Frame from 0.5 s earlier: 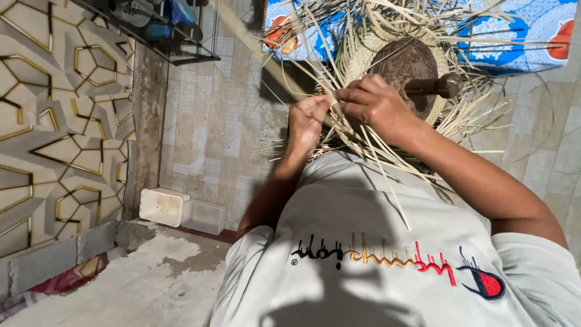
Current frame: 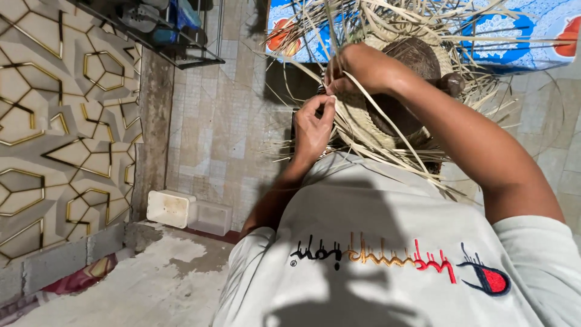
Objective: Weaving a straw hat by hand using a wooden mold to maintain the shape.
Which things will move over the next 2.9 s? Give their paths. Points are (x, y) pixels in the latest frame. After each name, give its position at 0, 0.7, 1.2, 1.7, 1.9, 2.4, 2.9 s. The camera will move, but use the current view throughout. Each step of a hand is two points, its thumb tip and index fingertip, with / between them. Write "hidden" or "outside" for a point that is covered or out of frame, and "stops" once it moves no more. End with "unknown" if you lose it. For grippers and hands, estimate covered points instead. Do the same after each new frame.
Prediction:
partly woven straw hat with loose strands: (361, 100) (362, 63) (358, 99) (360, 65) (361, 65) (359, 63) (361, 101)
left hand: (332, 104)/(334, 104) (331, 99)/(337, 98) (335, 98)/(334, 97) stops
right hand: (337, 89)/(332, 85) (339, 95)/(337, 91) (337, 82)/(335, 78) (347, 106)/(344, 99) (346, 107)/(344, 104) (349, 92)/(350, 90) (345, 90)/(339, 81)

